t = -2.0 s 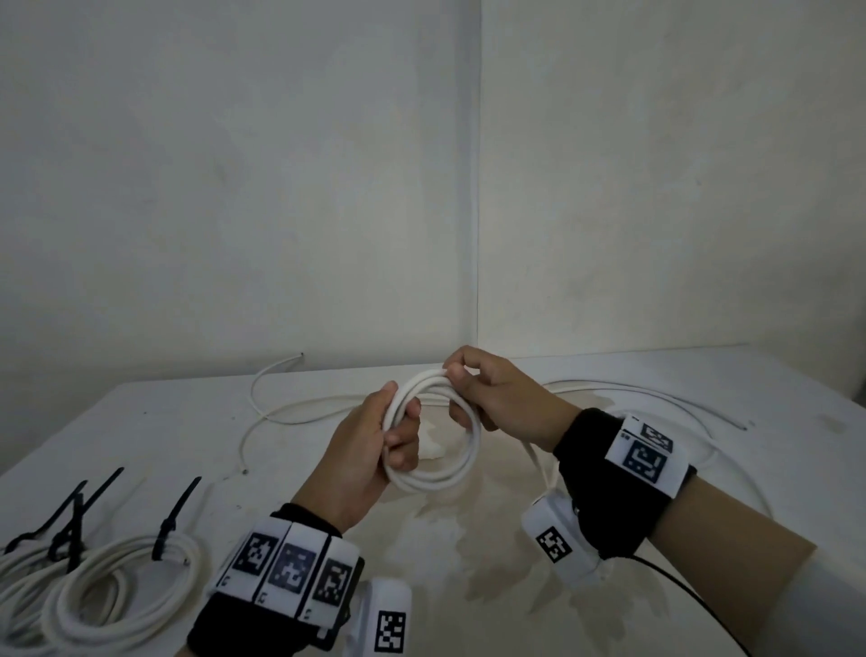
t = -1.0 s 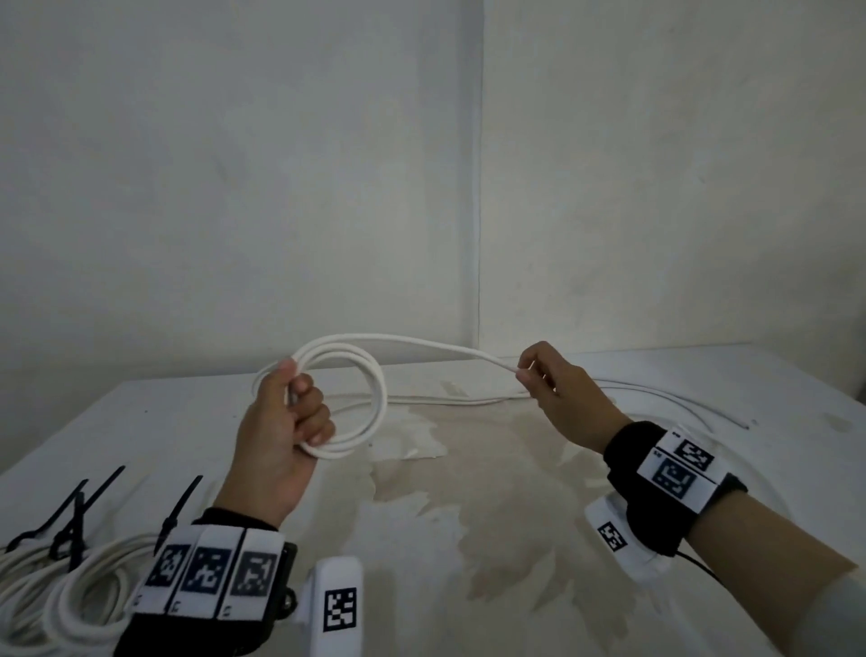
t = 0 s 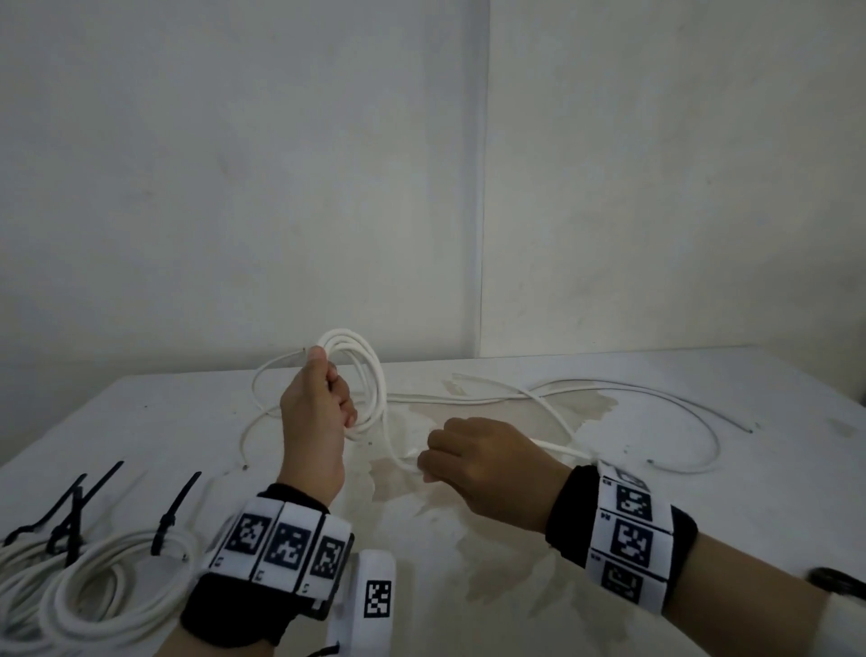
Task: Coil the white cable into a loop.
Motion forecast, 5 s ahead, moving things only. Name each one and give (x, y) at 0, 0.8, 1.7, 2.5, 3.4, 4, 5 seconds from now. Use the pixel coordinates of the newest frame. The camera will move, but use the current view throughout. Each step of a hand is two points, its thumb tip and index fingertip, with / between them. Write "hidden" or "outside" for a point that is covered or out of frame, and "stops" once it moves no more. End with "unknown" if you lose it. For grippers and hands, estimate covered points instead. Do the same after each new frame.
white cable: (348, 385) (462, 477) (408, 384) (276, 349) (453, 461) (454, 455) (453, 428)
left hand: (322, 347)/(339, 381) (446, 397)/(457, 453) (348, 330)/(371, 374) (210, 313)/(241, 345) (416, 384)/(447, 459) (422, 381)/(438, 432) (406, 371)/(423, 421)
right hand: (425, 459)/(431, 464) (453, 395)/(461, 395) (457, 397)/(448, 417) (497, 406)/(496, 399) (434, 402)/(443, 402) (458, 388)/(461, 429) (457, 389)/(471, 420)

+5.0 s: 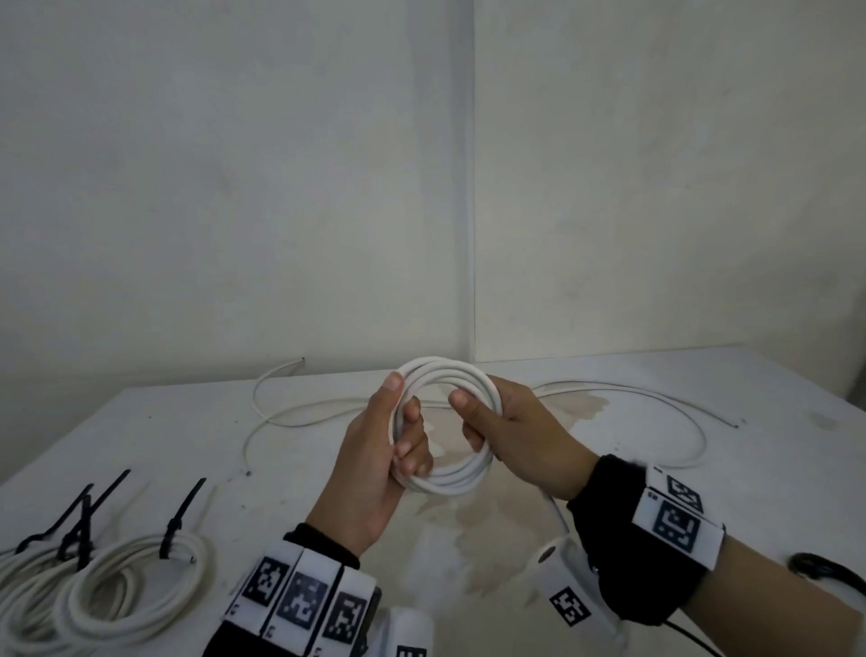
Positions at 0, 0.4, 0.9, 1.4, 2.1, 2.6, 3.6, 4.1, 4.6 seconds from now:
white cable: (445, 425) (456, 460) (447, 452) (441, 444) (438, 436) (439, 441) (457, 469) (460, 454) (496, 500)
left hand: (400, 372)/(417, 419) (399, 390)/(446, 455) (398, 372)/(406, 434) (405, 378)/(397, 435) (410, 375)/(409, 429) (418, 385)/(417, 439) (424, 393)/(457, 460) (423, 396)/(433, 446) (466, 398)/(488, 479)
right hand: (449, 388)/(462, 418) (449, 418)/(471, 435) (468, 396)/(466, 423) (481, 399)/(466, 434) (449, 457)/(453, 432) (455, 451)/(463, 386) (453, 417)/(466, 429) (492, 379)/(472, 424) (472, 399)/(487, 434)

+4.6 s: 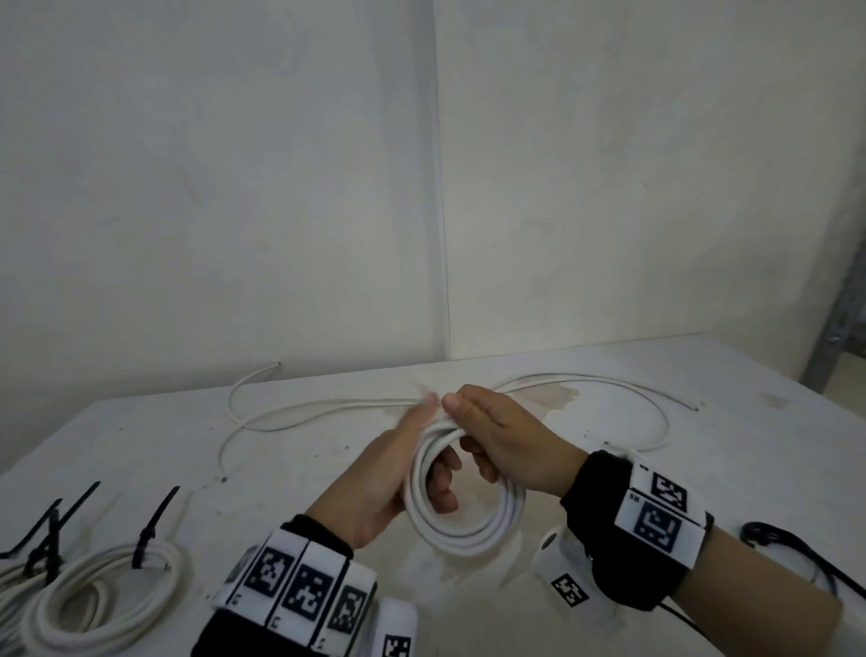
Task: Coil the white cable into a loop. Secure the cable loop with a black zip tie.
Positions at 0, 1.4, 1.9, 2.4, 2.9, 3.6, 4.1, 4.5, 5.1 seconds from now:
white cable: (464, 486) (587, 477) (601, 481) (589, 478) (532, 460) (436, 455) (449, 454) (462, 474) (468, 473)
black zip tie: hidden hidden hidden (758, 495) (610, 477) (470, 475) (460, 461) (464, 434) (466, 428)
left hand: (434, 390)/(456, 466) (569, 418)/(574, 443) (584, 427)/(587, 447) (572, 424)/(574, 444) (510, 410)/(518, 428) (420, 411)/(421, 432) (439, 413)/(443, 426) (457, 423)/(455, 396) (453, 419)/(460, 396)
right hand: (439, 391)/(455, 424) (620, 396)/(593, 411) (783, 516)/(789, 502) (746, 498)/(756, 481) (579, 432)/(583, 411) (458, 468)/(470, 459) (467, 463)/(491, 454) (468, 435)/(507, 446) (457, 449)/(454, 447)

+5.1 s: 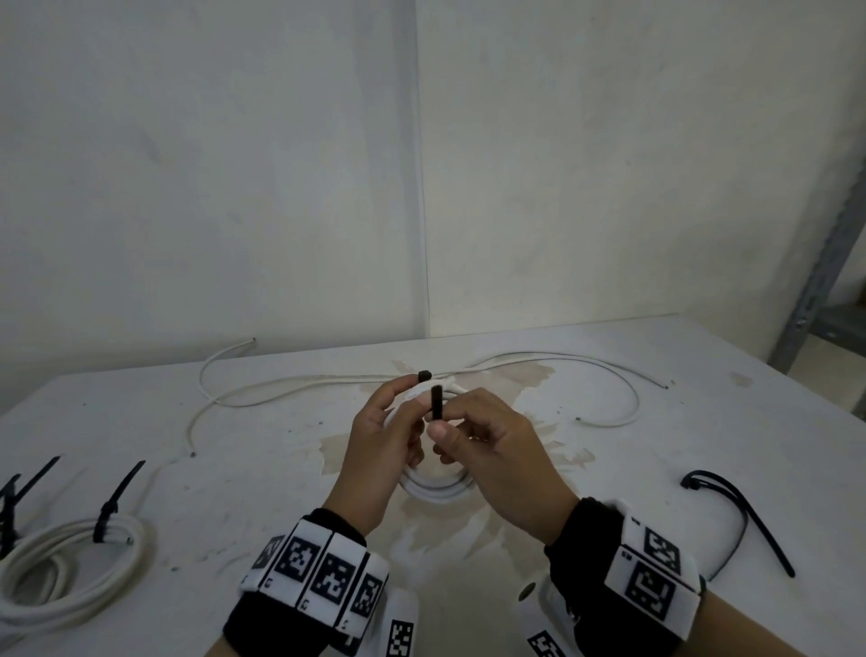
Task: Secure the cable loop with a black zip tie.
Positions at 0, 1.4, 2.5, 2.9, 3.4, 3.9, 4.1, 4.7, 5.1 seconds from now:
white cable: (437, 447) (453, 457) (451, 456) (444, 453) (444, 452) (441, 448) (442, 450) (430, 453) (440, 463)
black zip tie: (436, 402) (448, 413) (443, 413) (435, 412) (438, 413) (432, 404) (425, 392) (416, 394) (436, 405)
left hand: (423, 394)/(431, 371) (416, 391)/(453, 387) (413, 382)/(450, 386) (406, 382)/(445, 384) (409, 382)/(446, 386) (406, 376)/(443, 379) (414, 382)/(448, 385) (409, 384)/(434, 382) (430, 392)/(446, 402)
right hand: (425, 423)/(420, 420) (447, 414)/(456, 437) (442, 409)/(452, 436) (436, 410)/(438, 434) (438, 408)/(443, 435) (434, 399)/(441, 428) (426, 391)/(436, 422) (419, 397)/(430, 416) (438, 368)/(437, 385)

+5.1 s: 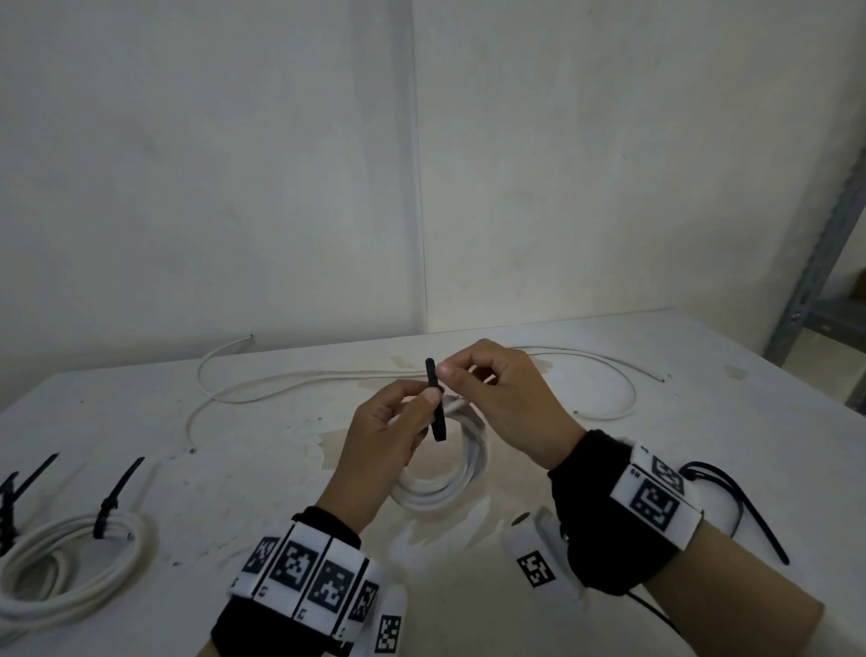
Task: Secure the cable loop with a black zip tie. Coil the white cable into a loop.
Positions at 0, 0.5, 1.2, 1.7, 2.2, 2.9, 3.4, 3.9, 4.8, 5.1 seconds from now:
white cable: (440, 455) (459, 471) (455, 454) (456, 445) (456, 455) (411, 447) (387, 432) (317, 449) (158, 554) (128, 544)
black zip tie: (436, 398) (466, 395) (455, 371) (456, 349) (458, 356) (402, 366) (374, 356) (316, 380) (166, 497) (156, 498)
left hand: (430, 385)/(446, 394) (457, 395)/(476, 413) (447, 371)/(458, 393) (448, 357)/(442, 397) (453, 366)/(442, 404) (393, 365)/(399, 392) (359, 397)/(362, 380) (260, 429)/(275, 412) (102, 520)/(106, 508) (150, 431)/(141, 420)
right hand: (438, 361)/(436, 378) (464, 341)/(459, 363) (446, 356)/(458, 379) (447, 327)/(456, 350) (448, 334)/(460, 358) (407, 359)/(408, 403) (403, 352)/(371, 370) (339, 382)/(309, 395) (274, 420)/(290, 412) (329, 398)/(348, 388)

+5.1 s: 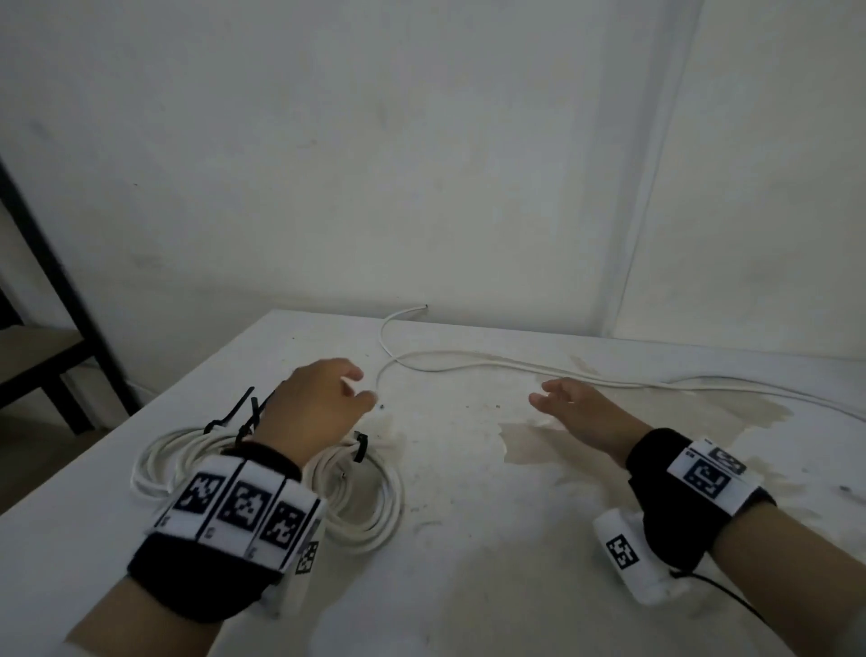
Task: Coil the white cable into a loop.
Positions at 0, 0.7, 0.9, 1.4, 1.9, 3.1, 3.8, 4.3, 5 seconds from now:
white cable: (582, 378) (582, 378) (547, 357) (631, 294) (718, 312) (684, 452) (661, 419) (662, 426) (655, 428)
left hand: (378, 387)/(367, 373) (470, 353)/(466, 340) (472, 355)/(473, 327) (472, 311)/(466, 323) (489, 311)/(504, 328) (681, 391)/(693, 442) (655, 399)/(666, 419) (649, 381)/(664, 421) (649, 386)/(663, 419)
right hand: (528, 391)/(539, 383) (548, 371)/(541, 360) (553, 354)/(546, 359) (627, 289)/(630, 304) (730, 315)/(717, 317) (686, 364)/(674, 376) (691, 362)/(670, 380) (678, 351)/(646, 359) (667, 378)/(656, 394)

